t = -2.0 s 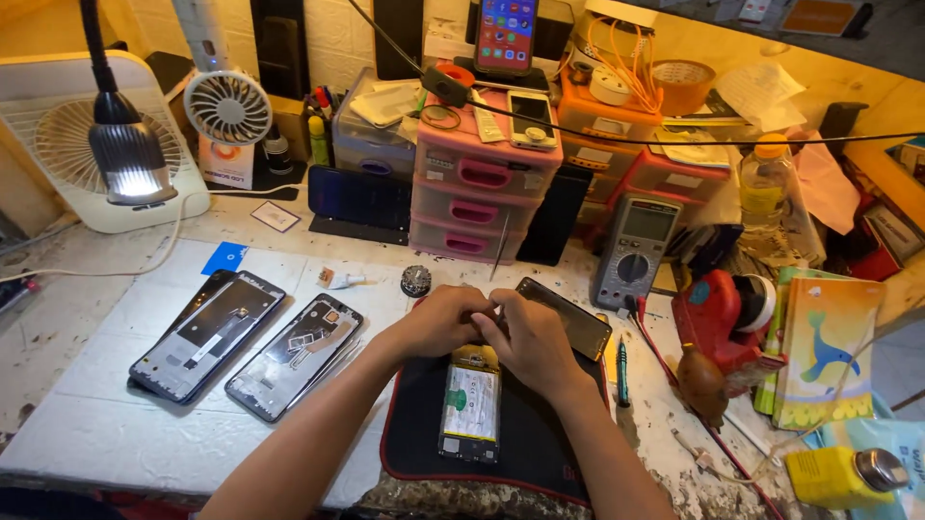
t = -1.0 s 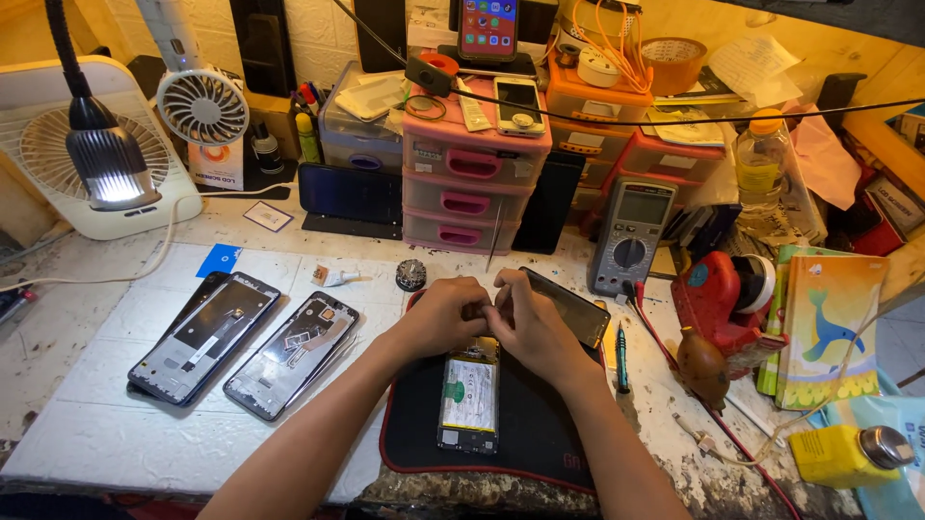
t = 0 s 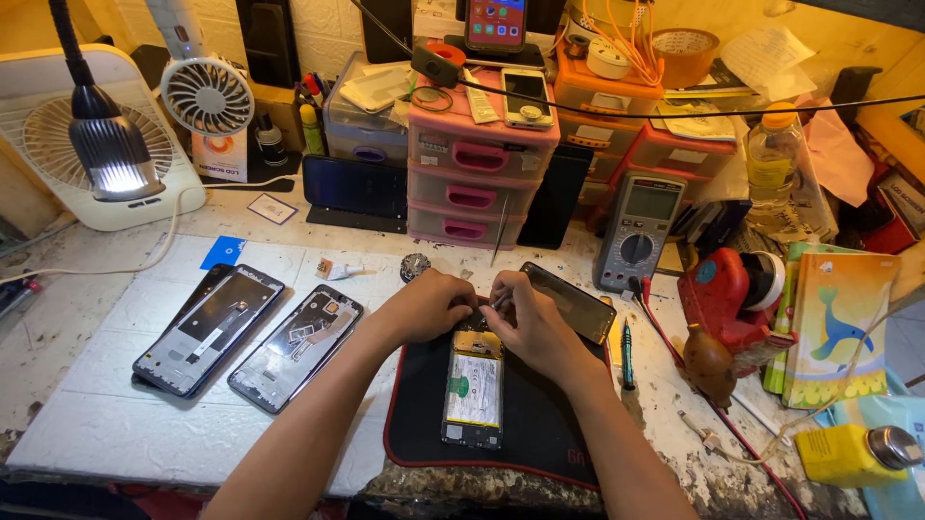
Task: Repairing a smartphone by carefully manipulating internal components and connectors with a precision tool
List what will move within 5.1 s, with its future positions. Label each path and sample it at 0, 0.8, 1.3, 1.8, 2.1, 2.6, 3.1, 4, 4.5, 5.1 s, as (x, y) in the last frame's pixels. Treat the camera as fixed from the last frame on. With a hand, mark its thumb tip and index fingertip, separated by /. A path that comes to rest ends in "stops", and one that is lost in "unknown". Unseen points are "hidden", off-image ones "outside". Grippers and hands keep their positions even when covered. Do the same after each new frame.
left hand: (468, 310)/(469, 311) (464, 306)/(467, 310) (461, 301)/(465, 308) (462, 304)/(466, 310) (464, 306)/(468, 310) (460, 294)/(465, 300) (463, 294)/(468, 297) (464, 300)/(465, 304) (461, 307)/(467, 307) (476, 318)/(477, 318)
right hand: (488, 308)/(497, 293) (476, 300)/(482, 284) (480, 303)/(484, 278) (472, 314)/(476, 284) (478, 297)/(484, 287) (492, 300)/(486, 290) (484, 299)/(490, 293) (484, 311)/(493, 286) (491, 313)/(496, 290) (498, 307)/(511, 286)

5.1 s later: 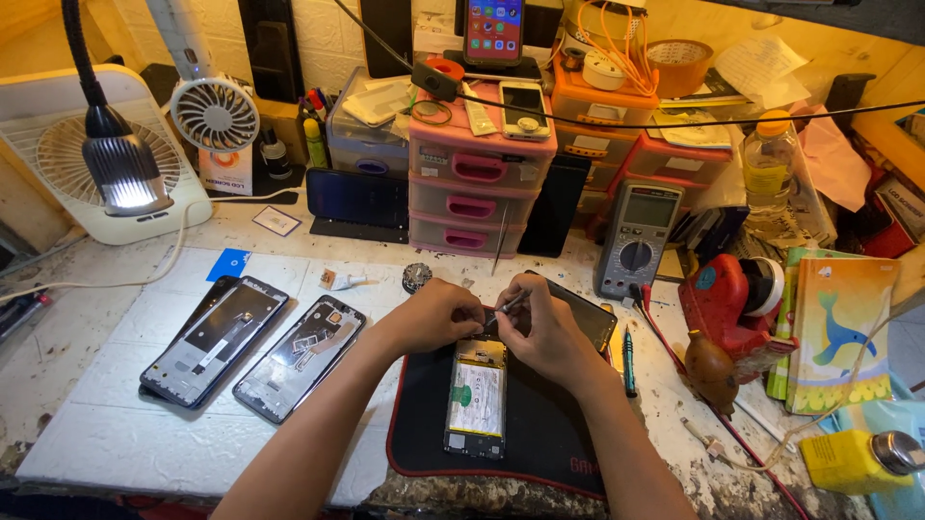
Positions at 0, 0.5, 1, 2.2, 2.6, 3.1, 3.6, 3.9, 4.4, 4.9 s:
thin metal precision tool: (510, 303) (521, 298) (533, 294) (526, 304) (514, 319) (501, 323) (502, 323) (500, 322) hidden hidden
left hand: (479, 327)/(480, 327) (485, 324)/(484, 321) (476, 311)/(479, 308) stops
right hand: (500, 316)/(512, 295) (504, 308)/(518, 290) (522, 299)/(532, 284) (510, 318)/(526, 296) (496, 333)/(510, 310) (487, 335)/(497, 313) (487, 336)/(497, 311) (487, 336)/(496, 311) (474, 346)/(473, 330) (477, 336)/(485, 326)

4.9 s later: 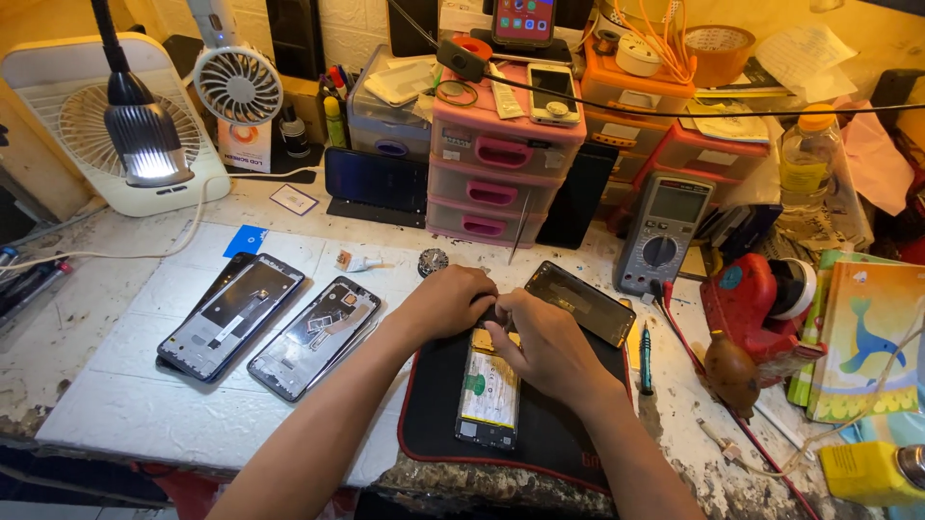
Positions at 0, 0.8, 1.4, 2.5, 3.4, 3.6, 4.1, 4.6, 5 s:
thin metal precision tool: hidden hidden (510, 300) (565, 281) (543, 293) (538, 298) (527, 299) stops
right hand: (492, 325)/(500, 316) (504, 321)/(504, 311) (507, 323)/(513, 300) (548, 286)/(569, 273) (528, 301)/(542, 281) (522, 305)/(534, 283) stops

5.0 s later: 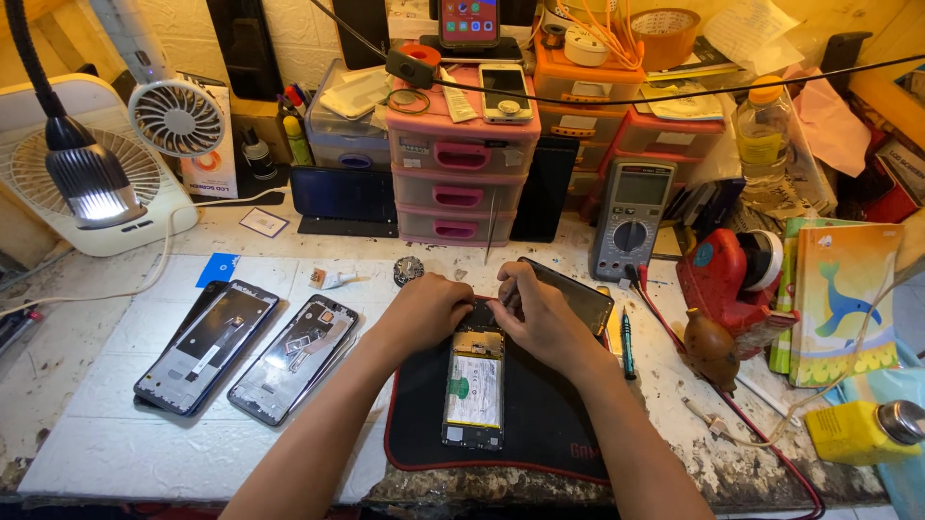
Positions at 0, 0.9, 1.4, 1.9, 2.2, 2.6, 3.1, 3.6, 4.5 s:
thin metal precision tool: (499, 298) (499, 323) (501, 325) (499, 324) (499, 325) (513, 325) (516, 324) (513, 289) (480, 299)
left hand: (464, 309)/(465, 308) (475, 317)/(477, 314) (476, 330)/(481, 307) (476, 330)/(480, 313) (477, 329)/(479, 314) (477, 329)/(480, 315) (477, 330)/(479, 317) (475, 297)/(476, 295) (450, 311)/(459, 314)
right hand: (494, 306)/(501, 280) (511, 326)/(505, 321) (510, 330)/(506, 326) (512, 330)/(507, 327) (513, 329)/(506, 325) (525, 327)/(518, 324) (527, 326)/(518, 321) (506, 290)/(527, 247) (469, 309)/(478, 277)

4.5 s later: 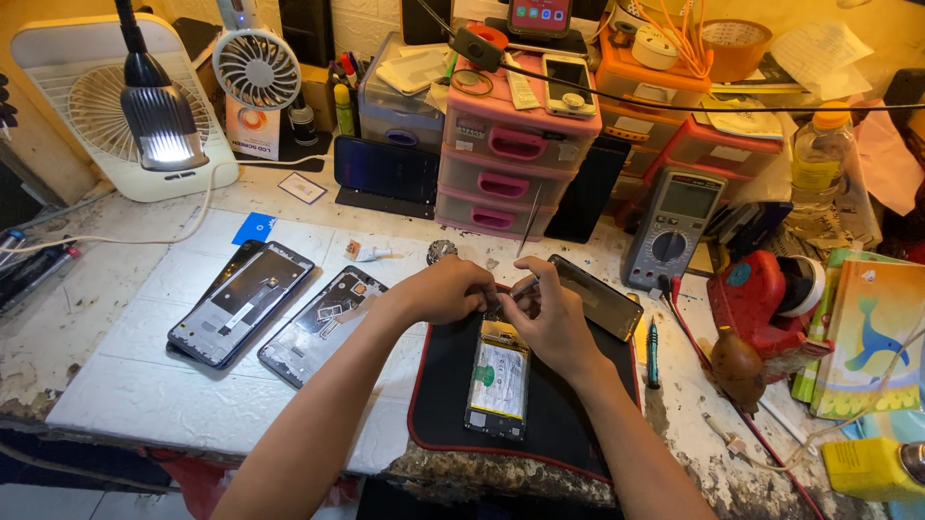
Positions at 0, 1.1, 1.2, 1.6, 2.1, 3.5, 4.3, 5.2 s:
thin metal precision tool: (516, 290) (498, 277) (502, 274) (500, 281) (506, 277) (524, 281) (512, 286) (498, 291)
right hand: (503, 299)/(517, 268) (487, 286)/(492, 274) (491, 285)/(493, 270) (482, 287)/(492, 276) (508, 287)/(505, 272) (510, 293)/(518, 276) (502, 300)/(508, 280) (486, 309)/(492, 282)

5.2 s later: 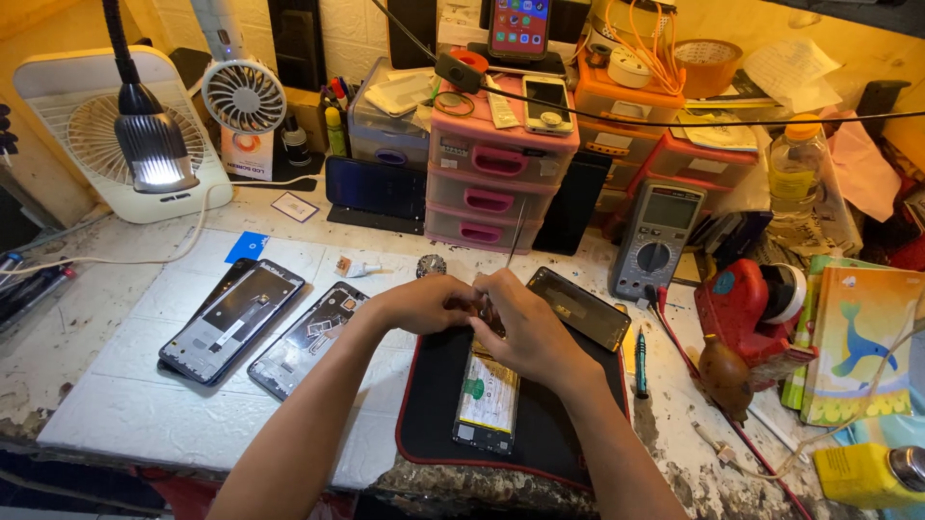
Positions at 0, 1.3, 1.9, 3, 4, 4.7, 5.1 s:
thin metal precision tool: (483, 303) (491, 296) (490, 296) (512, 302) (507, 302) (515, 296) (521, 298)
left hand: (472, 319)/(481, 320) (488, 325)/(486, 319) (482, 323)/(489, 322) (489, 323)/(501, 319) (484, 308)/(493, 305) stops
right hand: (471, 321)/(476, 295) (479, 305)/(484, 295) (489, 304)/(483, 288) (503, 310)/(507, 285) (499, 307)/(508, 296) (509, 308)/(510, 295) (507, 312)/(516, 291)

